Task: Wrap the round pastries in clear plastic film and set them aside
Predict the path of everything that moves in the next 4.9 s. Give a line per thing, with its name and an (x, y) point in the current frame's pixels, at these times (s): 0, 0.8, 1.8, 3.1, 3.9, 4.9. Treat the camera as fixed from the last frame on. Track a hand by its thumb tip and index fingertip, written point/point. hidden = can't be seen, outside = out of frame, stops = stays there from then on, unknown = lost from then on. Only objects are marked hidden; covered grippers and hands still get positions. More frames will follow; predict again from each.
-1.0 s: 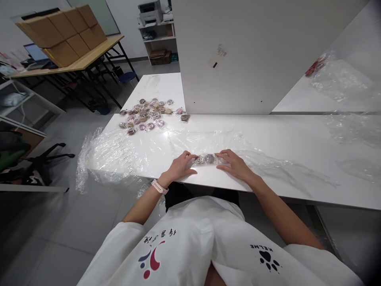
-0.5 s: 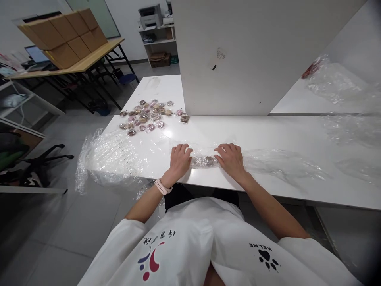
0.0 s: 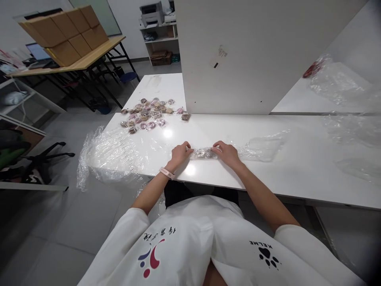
clear plastic film sheet: (220, 151) (223, 154) (208, 160) hidden hidden hidden
clear plastic film sheet: (360, 171) (360, 171) (360, 171) (360, 171) (302, 168) (216, 166)
left hand: (192, 149)/(191, 149) (210, 150)/(208, 149) (205, 154)/(202, 157) (197, 162)/(198, 156) (199, 160)/(199, 155) (174, 129)/(166, 120)
right hand: (213, 149)/(214, 149) (208, 157)/(210, 160) (203, 179)/(194, 174) (270, 106)/(271, 102) (238, 162)/(235, 157) (229, 157)/(229, 149)

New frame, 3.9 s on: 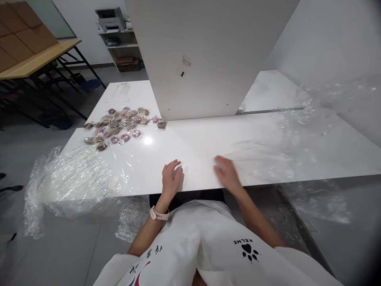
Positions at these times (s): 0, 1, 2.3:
clear plastic film sheet: (267, 161) (198, 172) (206, 163)
round dark pastry: (161, 125) (161, 125) (195, 161)
left hand: (181, 168)/(181, 163) (151, 139)/(140, 131) (199, 159)/(200, 158)
right hand: (217, 164)/(214, 159) (209, 159)/(208, 151) (198, 141)/(200, 130)

